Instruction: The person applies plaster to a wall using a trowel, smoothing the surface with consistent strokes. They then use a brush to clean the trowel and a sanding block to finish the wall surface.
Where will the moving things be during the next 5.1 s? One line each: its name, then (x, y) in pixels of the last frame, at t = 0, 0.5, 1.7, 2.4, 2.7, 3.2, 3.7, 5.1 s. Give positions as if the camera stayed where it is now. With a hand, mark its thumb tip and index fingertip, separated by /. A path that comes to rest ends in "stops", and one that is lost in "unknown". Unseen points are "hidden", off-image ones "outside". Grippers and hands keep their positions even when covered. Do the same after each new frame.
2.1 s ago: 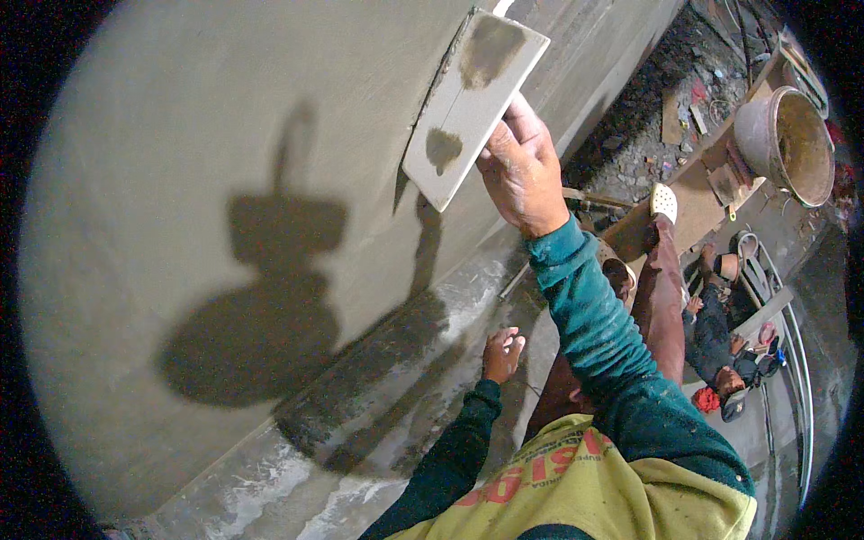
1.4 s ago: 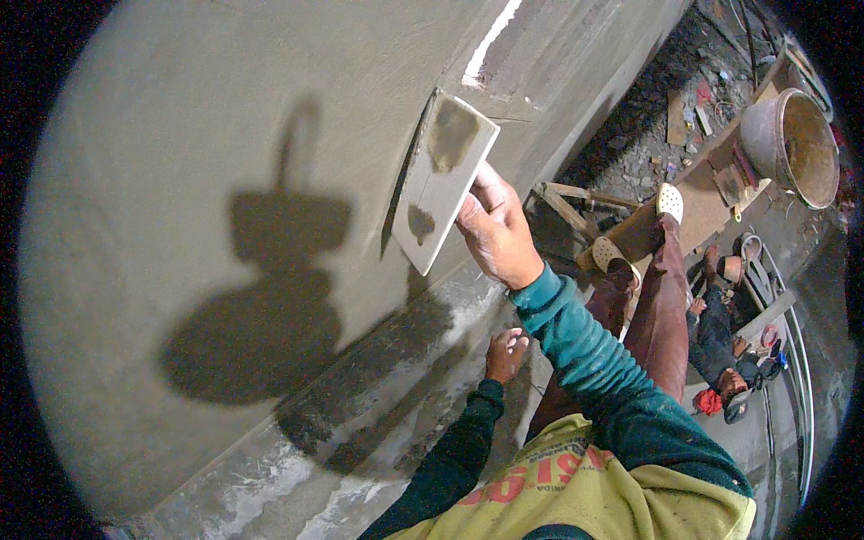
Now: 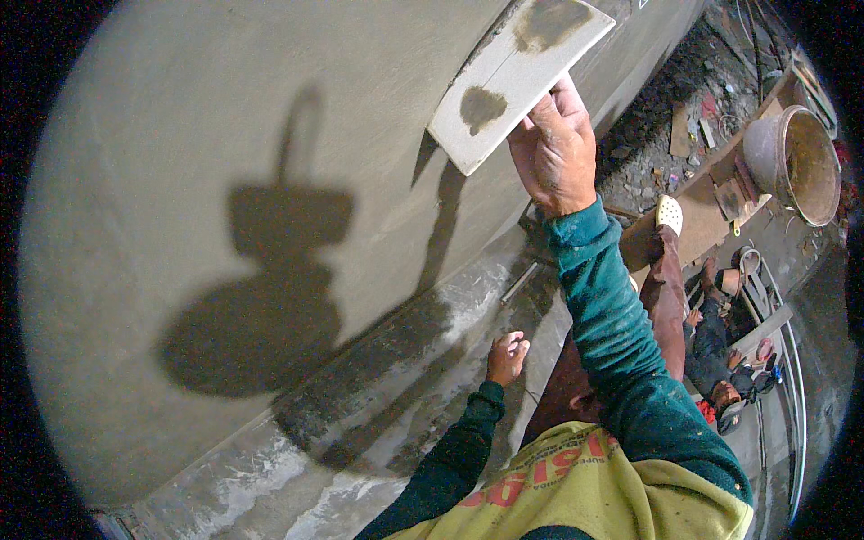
plastering trowel with wooden handle: (517, 74) (591, 31) (527, 69) (535, 85) (527, 74) (625, 10) (528, 78) (558, 25)
left hand: (526, 342)/(520, 333) (526, 340)/(520, 331) (524, 337)/(519, 329) (535, 324)/(530, 316) (531, 333)/(526, 325) stops
right hand: (534, 82)/(522, 44) (630, 33)/(607, 4) (540, 81)/(532, 46) (550, 99)/(540, 57) (542, 88)/(532, 48) (655, 5)/outside (546, 91)/(532, 50) (601, 20)/outside

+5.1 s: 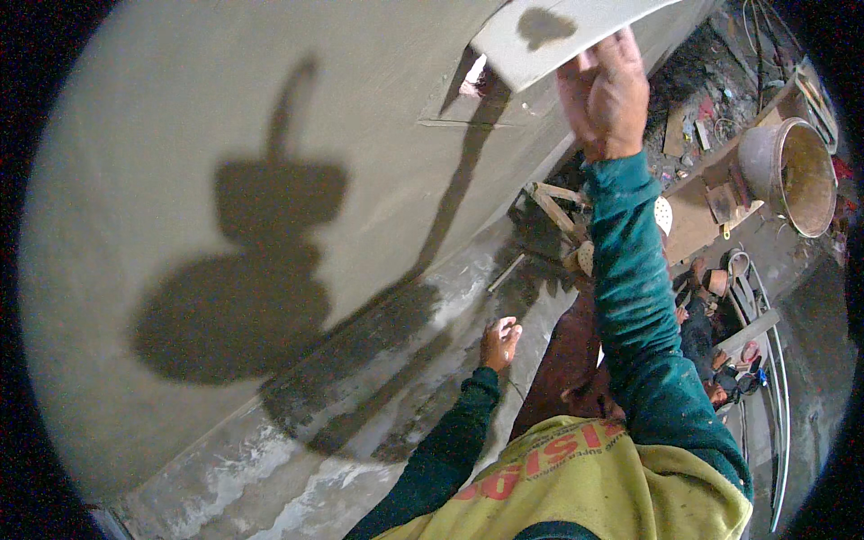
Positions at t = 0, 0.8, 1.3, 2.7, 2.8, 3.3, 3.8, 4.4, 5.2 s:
plastering trowel with wooden handle: (560, 24) (716, 121) (703, 17) outside outside outside (475, 29) (480, 48) (492, 89)
left hand: (519, 327)/(514, 320) (569, 114)/(555, 81) (574, 53)/(554, 18) outside outside (549, 6)/outside (590, 170)/(589, 162) (475, 249)/(464, 247) (427, 361)/(419, 380)
right hand: (604, 22)/outside (740, 142)/(713, 115) (723, 34)/(695, 8) outside outside outside (486, 21)/(450, 5) (491, 40)/(452, 17) (500, 88)/(472, 65)

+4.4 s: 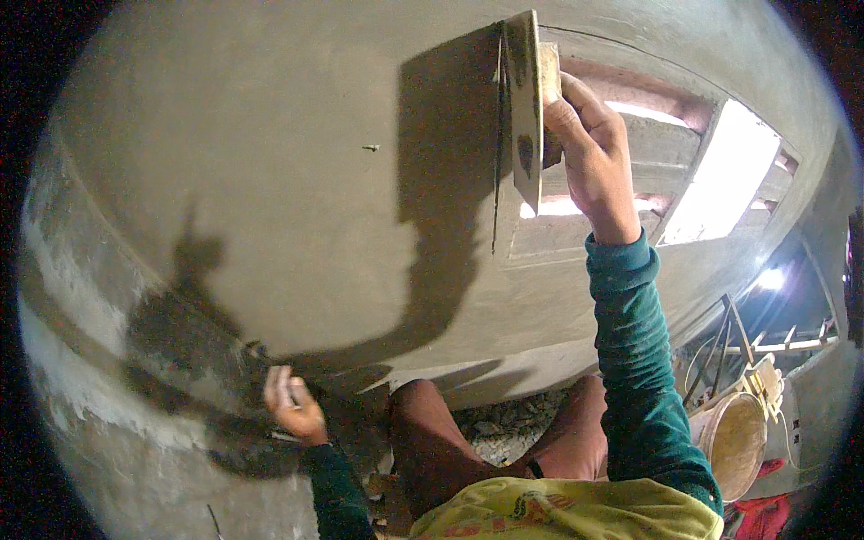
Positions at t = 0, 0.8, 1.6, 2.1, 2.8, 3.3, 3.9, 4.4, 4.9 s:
plastering trowel with wooden handle: (527, 111) (502, 148) (478, 98) (475, 135) (471, 97) (483, 127) (473, 106) (497, 117) (447, 114)
left hand: (292, 380)/(284, 369) (145, 414)/(122, 418) (137, 416)/(114, 423) (139, 414)/(116, 417) (138, 402)/(117, 405) (360, 375)/(347, 344) (424, 427)/(419, 404) (434, 427)/(430, 405) (431, 433)/(426, 410)
right hand: (550, 92)/(532, 73) (517, 138)/(504, 120) (498, 90)/(509, 65) (492, 134)/(506, 108) (489, 90)/(508, 65) (499, 127)/(513, 96) (492, 99)/(510, 75) (517, 123)/(516, 95) (458, 138)/(487, 110)

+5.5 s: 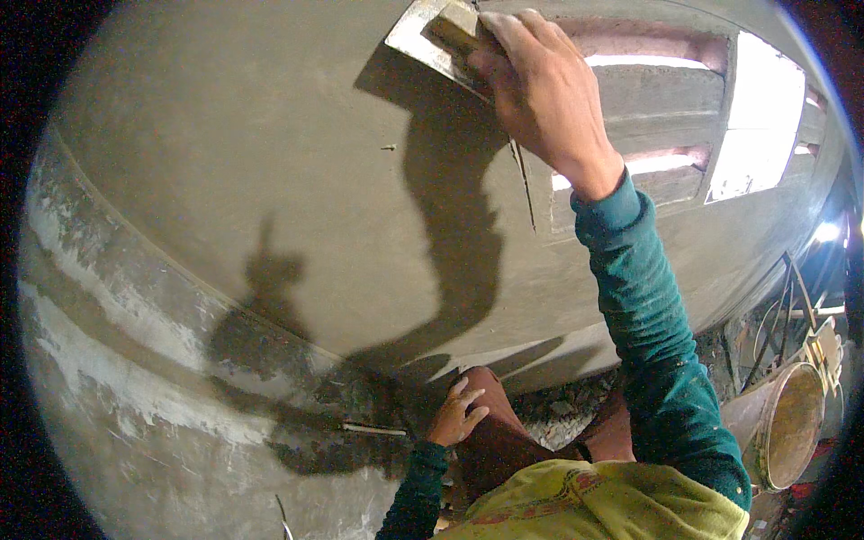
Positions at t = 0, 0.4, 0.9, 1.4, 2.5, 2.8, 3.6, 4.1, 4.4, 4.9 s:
plastering trowel with wooden handle: (448, 43) (471, 158) (496, 214) (487, 180) (527, 262) (526, 251) (518, 233) (519, 221) (512, 200) (523, 230)
left hand: (487, 412)/(483, 391) (486, 410)/(481, 390) (485, 414)/(477, 395) (483, 417)/(476, 398) (539, 406)/(540, 387) (530, 408)/(529, 389) stops
right hand: (484, 57)/(483, 19) (505, 177)/(489, 134) (524, 241)/(503, 204) (522, 208)/(505, 165) (537, 277)/(544, 254) (536, 267)/(545, 242) (528, 249)/(541, 226) (531, 234)/(544, 211) (525, 214)/(540, 189) (531, 249)/(544, 223)

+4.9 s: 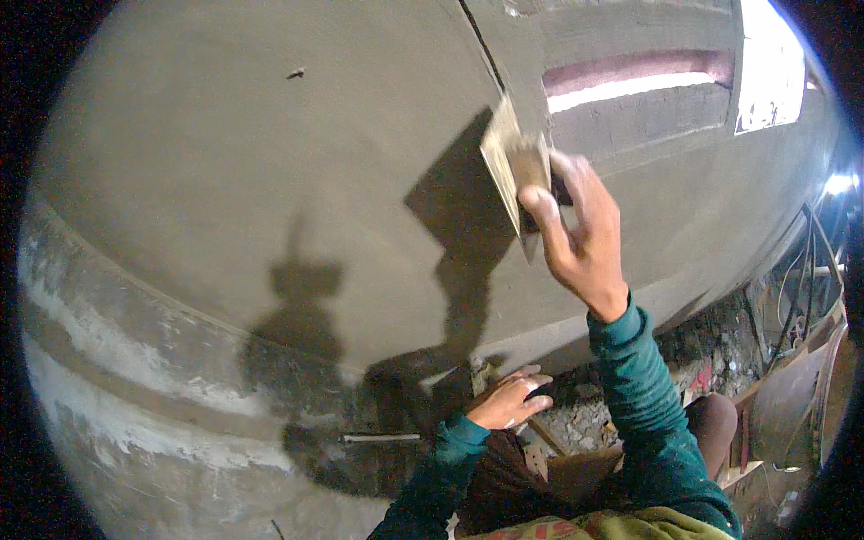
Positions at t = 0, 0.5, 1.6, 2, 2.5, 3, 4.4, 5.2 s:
plastering trowel with wooden handle: (516, 169) (471, 95) (529, 236) (521, 219) (526, 238) (525, 239) (592, 220) (582, 220)
left hand: (548, 404)/(547, 380) (543, 407)/(542, 380) (544, 408)/(543, 384) (540, 409)/(541, 386) (545, 408)/(543, 384) (544, 407)/(542, 383) (564, 410)/(566, 384) (562, 410)/(562, 384)
right hand: (530, 193)/(544, 157) (490, 101)/(510, 66) (540, 254)/(553, 228) (535, 241)/(548, 211) (539, 257)/(551, 231) (539, 258)/(551, 230) (626, 221)/(592, 194) (622, 223)/(585, 195)

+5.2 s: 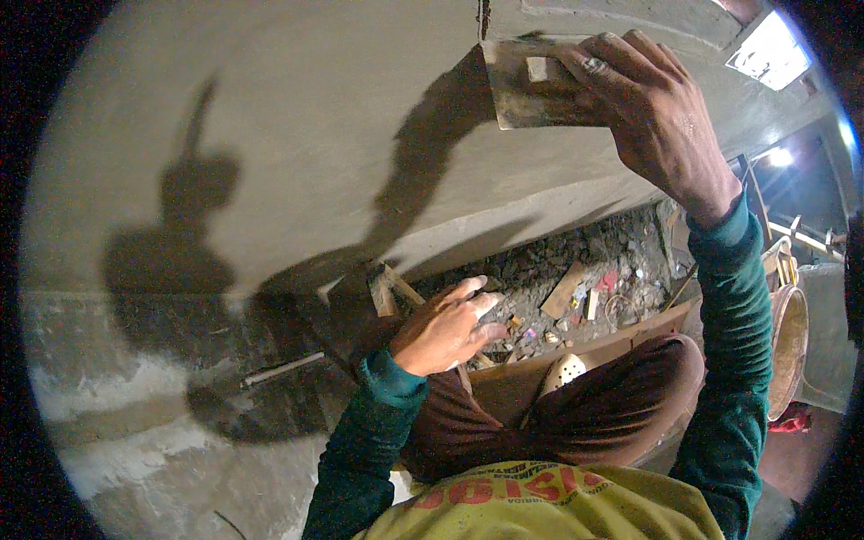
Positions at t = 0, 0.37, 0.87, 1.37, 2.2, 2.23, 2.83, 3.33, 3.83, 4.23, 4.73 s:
plastering trowel with wooden handle: (553, 84) (604, 85) (559, 82) (539, 83) (592, 105) (581, 100) (605, 89) (618, 17) (611, 28) (604, 30) (620, 40)
right hand: (608, 100)/(566, 50) (647, 106)/(616, 57) (602, 98)/(571, 51) (601, 106)/(553, 54) (639, 123)/(607, 74) (633, 119)/(599, 70) (647, 106)/(622, 56) (660, 43)/outside (641, 52)/(630, 6) (638, 55)/(632, 11) (648, 69)/(645, 22)

